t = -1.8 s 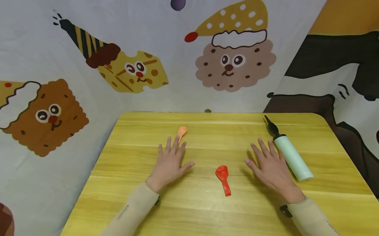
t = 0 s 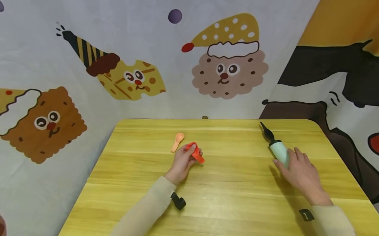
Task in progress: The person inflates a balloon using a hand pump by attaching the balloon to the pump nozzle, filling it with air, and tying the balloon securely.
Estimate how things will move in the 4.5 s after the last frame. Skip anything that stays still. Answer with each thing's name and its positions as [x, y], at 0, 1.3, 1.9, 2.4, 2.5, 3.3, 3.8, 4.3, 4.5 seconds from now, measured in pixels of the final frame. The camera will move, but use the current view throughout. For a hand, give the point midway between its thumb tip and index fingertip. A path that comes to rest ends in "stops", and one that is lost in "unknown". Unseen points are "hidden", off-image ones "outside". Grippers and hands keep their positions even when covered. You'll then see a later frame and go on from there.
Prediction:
red balloon: [195, 151] [189, 147] [187, 146] [187, 146] [187, 146] [185, 143] stops
mint green hand pump with black nozzle: [279, 151] [261, 161] [242, 173] [238, 171] [238, 171] [236, 169] [234, 169] [230, 167] [228, 167]
left hand: [197, 145] [185, 138] [183, 137] [184, 138] [184, 138] [189, 140] [191, 141] [191, 141] [194, 142]
right hand: [285, 155] [268, 168] [251, 179] [247, 178] [247, 177] [244, 176] [243, 175] [240, 174] [237, 173]

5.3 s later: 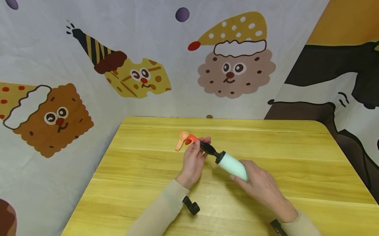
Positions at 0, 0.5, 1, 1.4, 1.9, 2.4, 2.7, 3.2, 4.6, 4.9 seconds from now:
red balloon: [191, 139] [190, 139] [190, 134] [190, 134] [190, 135] [190, 135] [191, 130] stops
mint green hand pump with black nozzle: [229, 163] [228, 160] [227, 161] [227, 159] [230, 159] [227, 163] [226, 160] [229, 159] [223, 158] [222, 159]
left hand: [202, 140] [203, 140] [200, 136] [202, 137] [200, 137] [203, 139] [204, 138] [201, 137] [200, 131] [198, 131]
right hand: [237, 171] [238, 167] [233, 169] [234, 167] [237, 163] [233, 168] [233, 167] [235, 165] [228, 165] [226, 167]

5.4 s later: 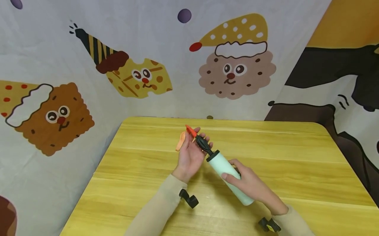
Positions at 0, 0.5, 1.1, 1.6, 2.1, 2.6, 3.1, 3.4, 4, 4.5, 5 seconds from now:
red balloon: [191, 131] [188, 133] [184, 135] [186, 132] [185, 135] [180, 139] [179, 137] [175, 138] [153, 123] [160, 126] [168, 124]
mint green hand pump with black nozzle: [220, 165] [220, 165] [219, 166] [220, 164] [219, 165] [213, 166] [211, 164] [206, 165] [209, 172] [205, 174] [200, 163]
left hand: [194, 131] [198, 134] [200, 140] [195, 134] [194, 133] [191, 138] [190, 136] [188, 139] [169, 130] [175, 135] [183, 137]
right hand: [225, 170] [223, 171] [222, 171] [224, 169] [223, 171] [218, 173] [216, 172] [213, 174] [217, 182] [213, 184] [206, 173]

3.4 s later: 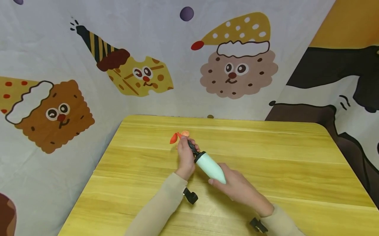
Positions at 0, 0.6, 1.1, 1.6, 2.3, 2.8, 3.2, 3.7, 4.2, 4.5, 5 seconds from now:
red balloon: [175, 137] [153, 122] [161, 125] [169, 123] [151, 119] [143, 122] [155, 122] [164, 123] [153, 120] [151, 122] [150, 122]
mint green hand pump with black nozzle: [207, 165] [210, 171] [206, 174] [201, 163] [206, 171] [210, 179] [204, 172] [198, 163] [206, 172] [206, 173] [209, 175]
left hand: [189, 138] [170, 129] [176, 134] [184, 136] [165, 128] [159, 129] [171, 134] [180, 136] [168, 130] [165, 129] [163, 128]
right hand: [213, 173] [217, 181] [213, 183] [206, 173] [213, 182] [218, 187] [210, 181] [203, 173] [213, 182] [213, 182] [216, 184]

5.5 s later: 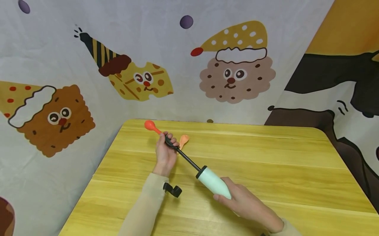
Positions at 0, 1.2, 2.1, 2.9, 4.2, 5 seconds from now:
red balloon: [150, 126] [154, 124] [163, 128] [139, 122] [144, 126] [161, 133]
mint green hand pump with black nozzle: [209, 179] [201, 172] [200, 171] [207, 180] [207, 177] [199, 172]
left hand: [164, 133] [168, 134] [178, 141] [157, 132] [160, 135] [178, 146]
right hand: [217, 189] [208, 183] [206, 180] [215, 189] [215, 186] [205, 182]

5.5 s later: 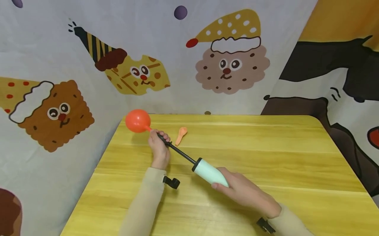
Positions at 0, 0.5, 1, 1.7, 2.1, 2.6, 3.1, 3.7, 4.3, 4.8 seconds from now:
red balloon: [138, 121] [139, 124] [153, 127] [133, 124] [139, 127] [153, 128] [141, 125] [136, 124] [152, 127] [132, 124]
mint green hand pump with black nozzle: [205, 170] [202, 172] [194, 162] [208, 170] [207, 171] [196, 163] [202, 166] [205, 170] [194, 163] [205, 170]
left hand: [157, 131] [159, 134] [173, 139] [153, 133] [160, 136] [174, 140] [161, 135] [158, 135] [172, 140] [153, 133]
right hand: [213, 179] [209, 179] [200, 169] [216, 178] [214, 178] [203, 171] [211, 174] [212, 177] [201, 170] [213, 176]

